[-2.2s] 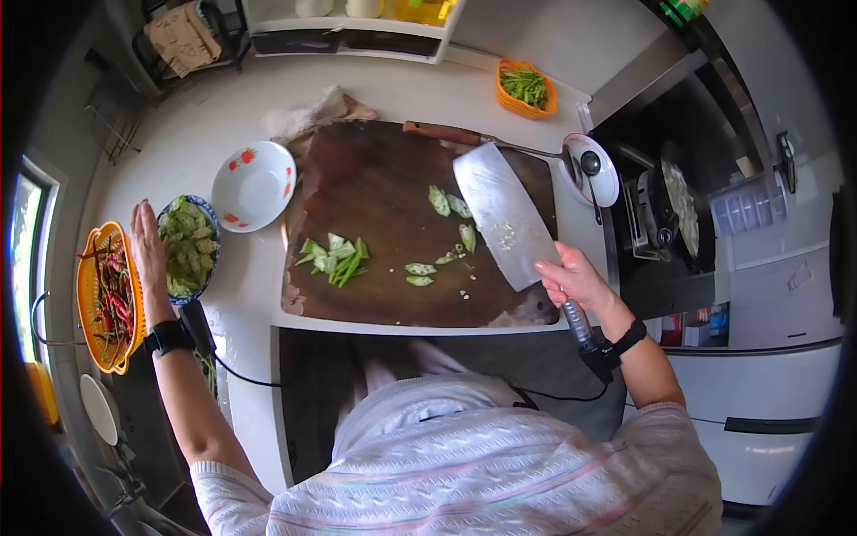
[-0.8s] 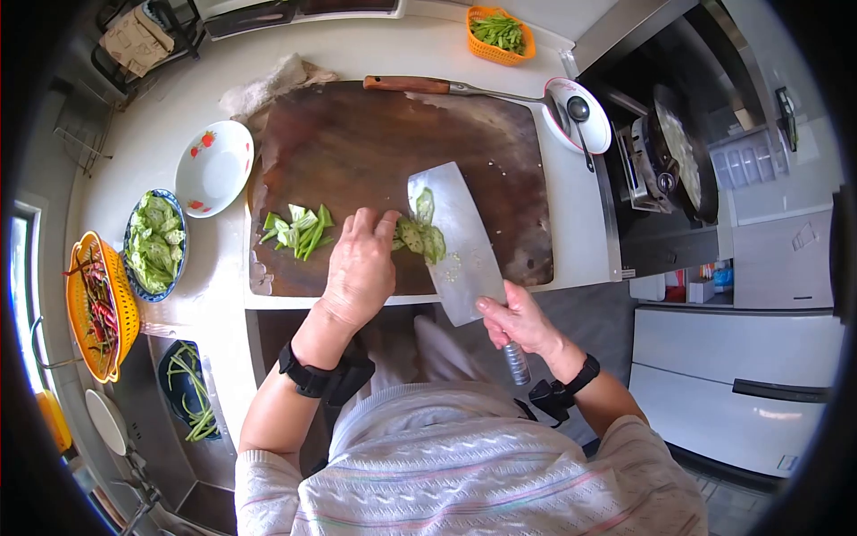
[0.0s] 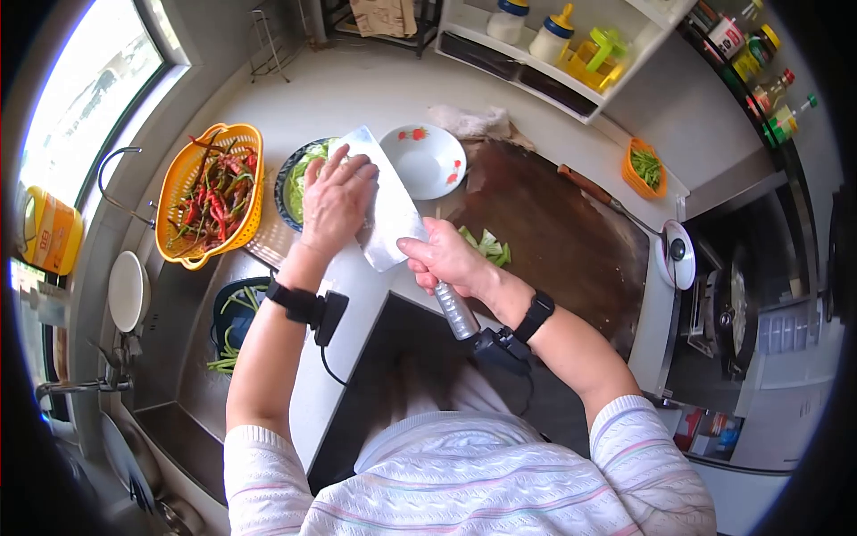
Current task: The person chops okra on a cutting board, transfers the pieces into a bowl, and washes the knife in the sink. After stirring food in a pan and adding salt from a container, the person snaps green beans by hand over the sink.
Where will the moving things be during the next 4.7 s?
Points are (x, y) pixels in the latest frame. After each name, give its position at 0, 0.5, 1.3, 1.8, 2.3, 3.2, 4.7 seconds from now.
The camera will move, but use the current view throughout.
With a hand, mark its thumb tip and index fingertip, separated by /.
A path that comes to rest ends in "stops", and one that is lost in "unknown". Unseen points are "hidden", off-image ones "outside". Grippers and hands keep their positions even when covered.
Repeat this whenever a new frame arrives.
steel cleaver: (386, 209) (535, 257) (497, 279) (414, 331) outside hidden (220, 502)
pile of green okra trimmings: (487, 247) (487, 247) (484, 254) (408, 304) outside hidden hidden
left hand: (370, 182)/(373, 168) (339, 167)/(336, 154) (461, 259)/(477, 229) (388, 336)/(379, 308) outside outside outside
right hand: (400, 244)/(404, 245) (544, 301)/(551, 306) (498, 322)/(497, 321) (447, 368)/(448, 364) outside unknown

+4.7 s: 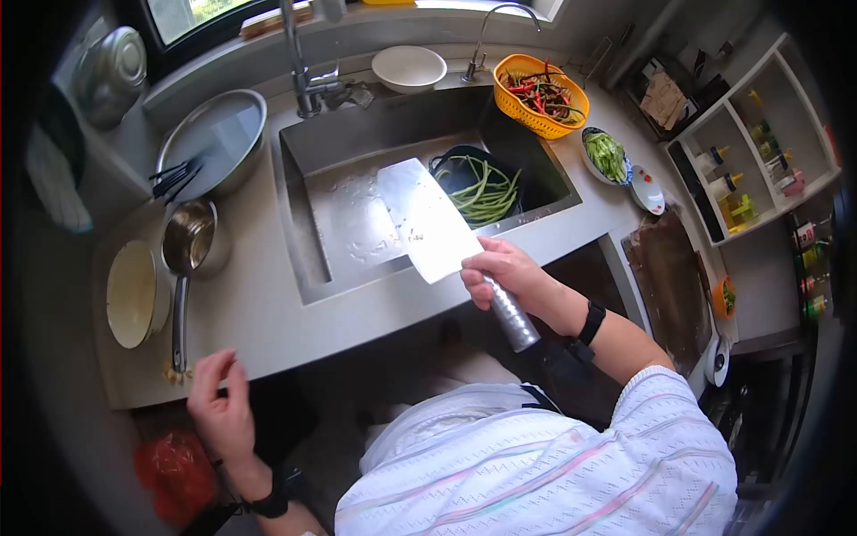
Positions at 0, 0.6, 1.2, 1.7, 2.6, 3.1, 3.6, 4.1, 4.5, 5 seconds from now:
steel cleaver: (434, 228) (410, 158) (388, 174) (386, 172) (363, 166) (366, 158) (371, 165) (375, 166) (375, 166) (426, 148)
left hand: (233, 365)/(232, 353) (414, 203)/(411, 201) (383, 216)/(380, 216) (382, 218)/(378, 213) (363, 218)/(362, 210) (353, 202)/(369, 194) (342, 217)/(360, 209) (353, 213)/(369, 206) (340, 228)/(358, 218) (404, 233)/(407, 210)
right hand: (464, 262)/(464, 257) (435, 166)/(430, 174) (418, 150)/(410, 157) (463, 203)/(463, 207) (440, 156)/(428, 141) (413, 175)/(390, 157) (430, 164)/(416, 143) (420, 179)/(393, 158) (444, 175)/(427, 156) (410, 182)/(414, 183)

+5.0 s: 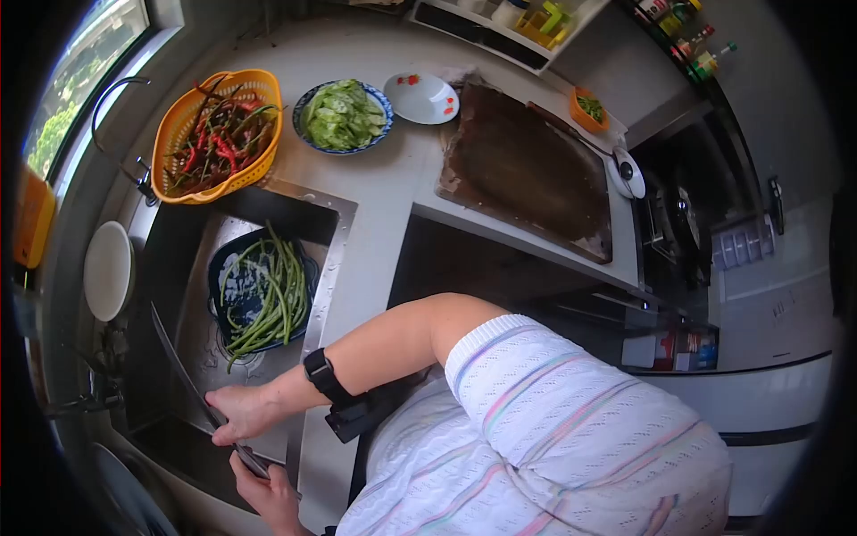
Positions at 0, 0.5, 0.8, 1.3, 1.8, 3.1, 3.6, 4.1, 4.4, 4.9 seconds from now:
steel cleaver: (190, 382) (575, 192) (628, 234) (623, 222) (600, 224) (563, 206) (555, 205) (577, 190) (569, 187) (533, 184)
brown cutting board: (526, 172) (526, 172) (526, 172) (526, 172) (526, 172) (526, 172) (526, 172) (531, 162) (532, 159) (528, 153)
left hand: (269, 470)/(247, 447) (506, 289)/(502, 276) (526, 276)/(530, 266) (528, 270)/(531, 259) (528, 268)/(531, 258) (415, 338)/(419, 324) (412, 258)/(407, 218) (473, 204)/(464, 181) (476, 204)/(469, 182) (436, 237)/(432, 217)
right hand: (222, 439)/(222, 414) (587, 220)/(586, 229) (633, 250)/(632, 261) (628, 237)/(627, 248) (617, 245)/(614, 251) (565, 222)/(565, 238) (557, 225)/(556, 238) (579, 209)/(582, 222) (574, 205)/(576, 218) (540, 205)/(542, 214)

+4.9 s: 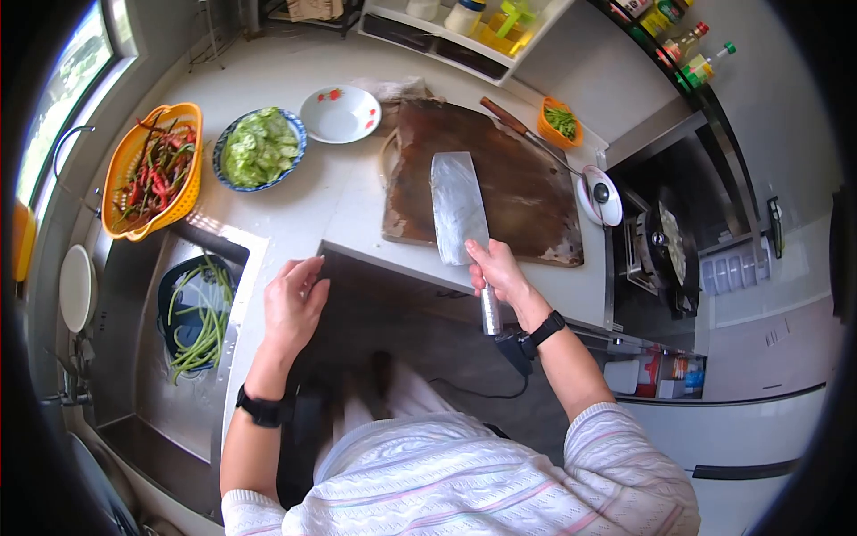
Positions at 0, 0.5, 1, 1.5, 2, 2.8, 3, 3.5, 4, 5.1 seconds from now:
steel cleaver: (461, 217) (224, 311) (157, 322) (134, 395) (149, 414) (147, 413) (135, 416) (132, 398) (476, 183) (490, 187)
left hand: (322, 285)/(320, 263) (178, 391)/(172, 367) (198, 387)/(203, 369) (162, 434)/(160, 426) (180, 458)/(177, 448) (174, 467)/(173, 455) (162, 470)/(163, 451) (205, 435)/(205, 428) (329, 297)/(331, 291) (389, 213)/(386, 186)
right hand: (466, 243)/(472, 252) (243, 332)/(261, 341) (161, 341)/(167, 342) (152, 385)/(160, 388) (162, 327)/(164, 330) (164, 367)/(167, 356) (147, 443)/(171, 438) (188, 396)/(179, 390) (504, 232)/(516, 219) (574, 260)/(578, 257)

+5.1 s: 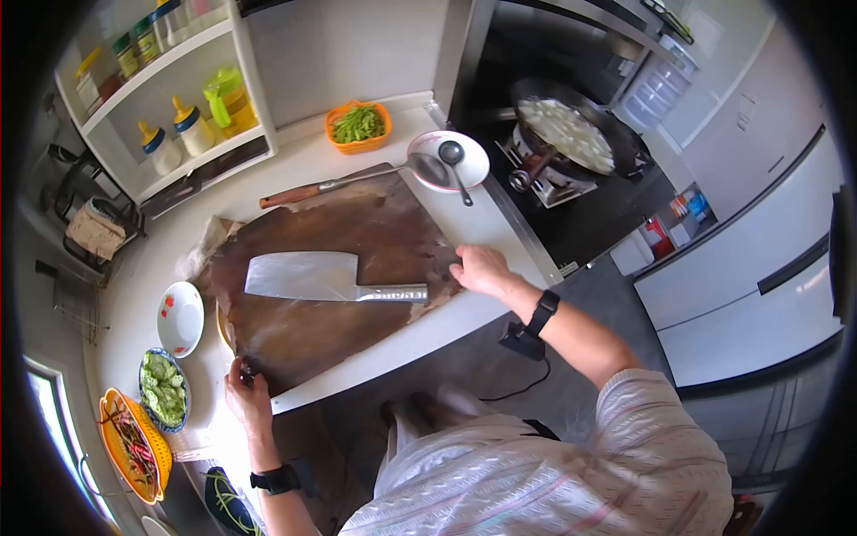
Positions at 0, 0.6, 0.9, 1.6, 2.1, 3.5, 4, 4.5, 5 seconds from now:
metal spatula with wooden handle: (337, 182) (359, 185) (356, 169) (665, 144) (639, 157) (513, 119) (398, 191) (369, 211) (369, 211)
whitish dishcloth: (204, 248) (204, 248) (204, 248) (204, 248) (204, 248) (211, 235) (218, 239) (247, 215) (276, 199)
left hand: (256, 380)/(239, 359) (242, 419)/(226, 404) (232, 397)/(216, 385) (307, 357)/(296, 341) (346, 371)/(333, 354) (197, 253)/(196, 246) (196, 243)/(197, 235) (190, 188)/(208, 188) (231, 178)/(222, 166)
right hand: (452, 266)/(459, 255) (301, 206)/(301, 205) (326, 178)/(324, 171) (679, 154)/(681, 145) (660, 160)/(661, 154) (533, 117)/(532, 105) (379, 203)/(372, 203) (212, 172)/(232, 185) (237, 162)/(232, 172)

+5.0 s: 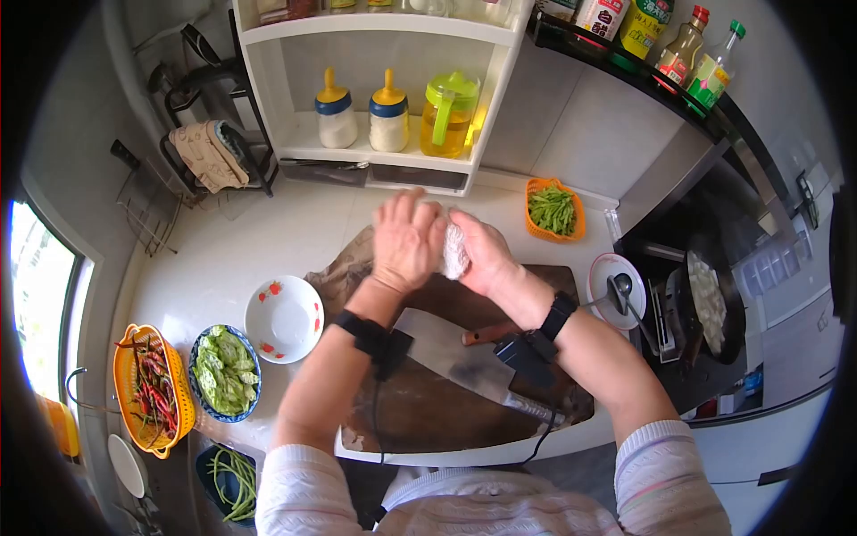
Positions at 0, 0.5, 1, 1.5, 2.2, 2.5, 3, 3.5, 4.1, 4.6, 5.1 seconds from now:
glass salt jar with blue rim: (336, 121) (317, 116) (330, 113) (495, 350) (689, 443) (696, 443) (702, 439) (708, 421) (718, 400) (721, 371) (721, 361)
yellow lid with attached spoon: (331, 90) (310, 88) (318, 82) (534, 321) (734, 439) (751, 438) (767, 430) (764, 423) (750, 400) (757, 372) (763, 326)
left hand: (442, 225)/(436, 204) (335, 124)/(304, 107) (344, 108)/(327, 105) (508, 381)/(473, 306) (683, 462)/(696, 427) (690, 460)/(704, 422) (694, 457)/(710, 421) (696, 437)/(721, 404) (710, 414)/(728, 384) (718, 393)/(724, 354) (721, 383)/(722, 346)
right hand: (453, 209)/(440, 214) (456, 388)/(444, 351) (624, 450)/(620, 429) (702, 425)/(696, 421) (724, 442)/(727, 432) (733, 443)/(736, 436) (752, 437)/(758, 431) (744, 429)/(749, 425) (748, 388)/(741, 398) (760, 363)/(752, 371) (768, 323)/(764, 330)

